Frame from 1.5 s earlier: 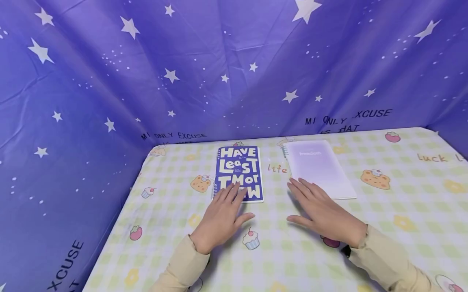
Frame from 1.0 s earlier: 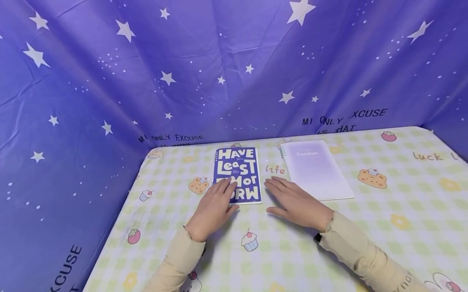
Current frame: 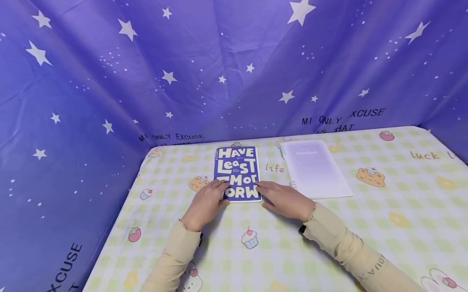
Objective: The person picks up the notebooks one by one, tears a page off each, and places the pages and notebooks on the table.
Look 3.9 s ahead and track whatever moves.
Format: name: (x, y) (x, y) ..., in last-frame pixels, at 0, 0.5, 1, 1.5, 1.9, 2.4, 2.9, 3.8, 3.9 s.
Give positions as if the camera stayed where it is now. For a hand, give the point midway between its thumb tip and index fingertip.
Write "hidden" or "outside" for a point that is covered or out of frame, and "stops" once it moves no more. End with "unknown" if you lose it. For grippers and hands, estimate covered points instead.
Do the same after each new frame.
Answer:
blue spiral notebook with white lettering: (237, 174) (237, 174) (237, 174) (237, 173) (237, 174) (236, 173) (235, 172) (228, 172) (226, 174)
left hand: (236, 194) (232, 194) (231, 195) (230, 193) (230, 195) (231, 194) (230, 192) (235, 184) (233, 180)
right hand: (266, 197) (265, 197) (265, 197) (260, 188) (259, 176) (261, 163) (255, 163) (239, 161) (235, 160)

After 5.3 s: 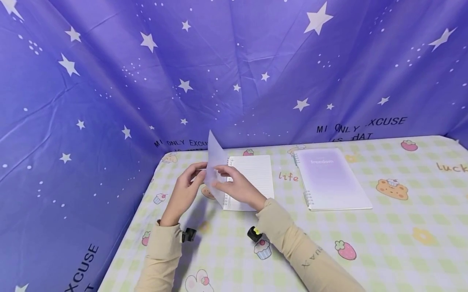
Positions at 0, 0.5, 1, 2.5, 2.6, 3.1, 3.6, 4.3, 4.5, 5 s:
left hand: (213, 167) (201, 165) (196, 173) (192, 195) (192, 196) (192, 197) (199, 186) (229, 170) (231, 174) (233, 179)
right hand: (219, 175) (214, 182) (215, 189) (223, 205) (223, 206) (222, 206) (228, 188) (256, 161) (262, 162) (267, 162)

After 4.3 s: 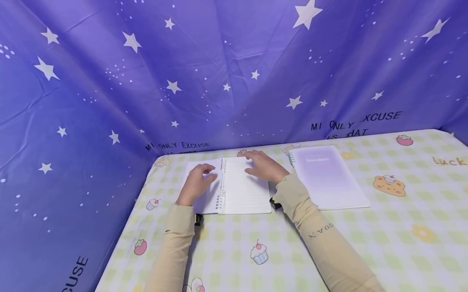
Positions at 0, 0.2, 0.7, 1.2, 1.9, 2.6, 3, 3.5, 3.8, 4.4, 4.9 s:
left hand: (222, 172) (225, 176) (227, 181) unknown
right hand: (250, 162) (256, 162) (261, 162) (266, 155) (264, 156) (263, 154) (262, 159) (264, 157) (264, 156) (258, 159) (255, 171)

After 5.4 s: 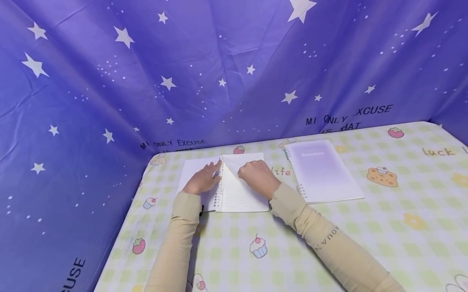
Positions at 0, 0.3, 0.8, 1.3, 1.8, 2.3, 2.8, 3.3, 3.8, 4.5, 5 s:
white lined notebook page: (241, 185) (239, 186) (238, 185) (232, 186) (238, 186) (238, 193) (238, 197) (234, 211) (234, 220) stops
left hand: (226, 168) (226, 169) (225, 169) (225, 168) (223, 177) (223, 185) (220, 183) (219, 182) unknown
right hand: (251, 177) (251, 184) (250, 187) (242, 191) (246, 178) (251, 189) (257, 200) (253, 222) (253, 235) stops

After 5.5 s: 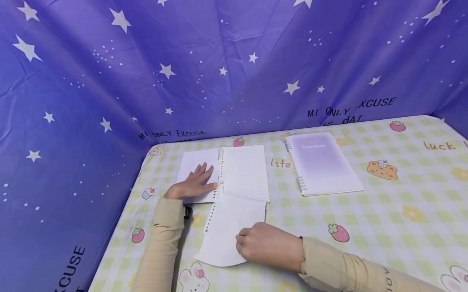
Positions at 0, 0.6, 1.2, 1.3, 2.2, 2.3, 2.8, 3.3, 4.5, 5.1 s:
white lined notebook page: (232, 227) (227, 242) (227, 243) (226, 244) (221, 230) (220, 229) (221, 226) (224, 210) (234, 230) (236, 241)
right hand: (254, 247) (251, 266) (248, 272) (248, 272) (243, 251) (242, 251) (242, 239) (245, 221) (253, 188) (255, 202)

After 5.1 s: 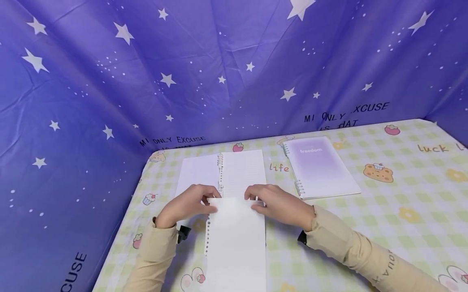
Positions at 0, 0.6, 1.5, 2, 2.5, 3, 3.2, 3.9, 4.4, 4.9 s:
white lined notebook page: (236, 243) (241, 248) (241, 252) stops
left hand: (224, 207) (229, 217) (231, 221) (227, 218) (223, 200) (205, 183) (198, 180) (189, 183) (186, 185) (182, 185)
right hand: (255, 205) (258, 214) (261, 220) (262, 219) (250, 209) (227, 200) (222, 200) stops

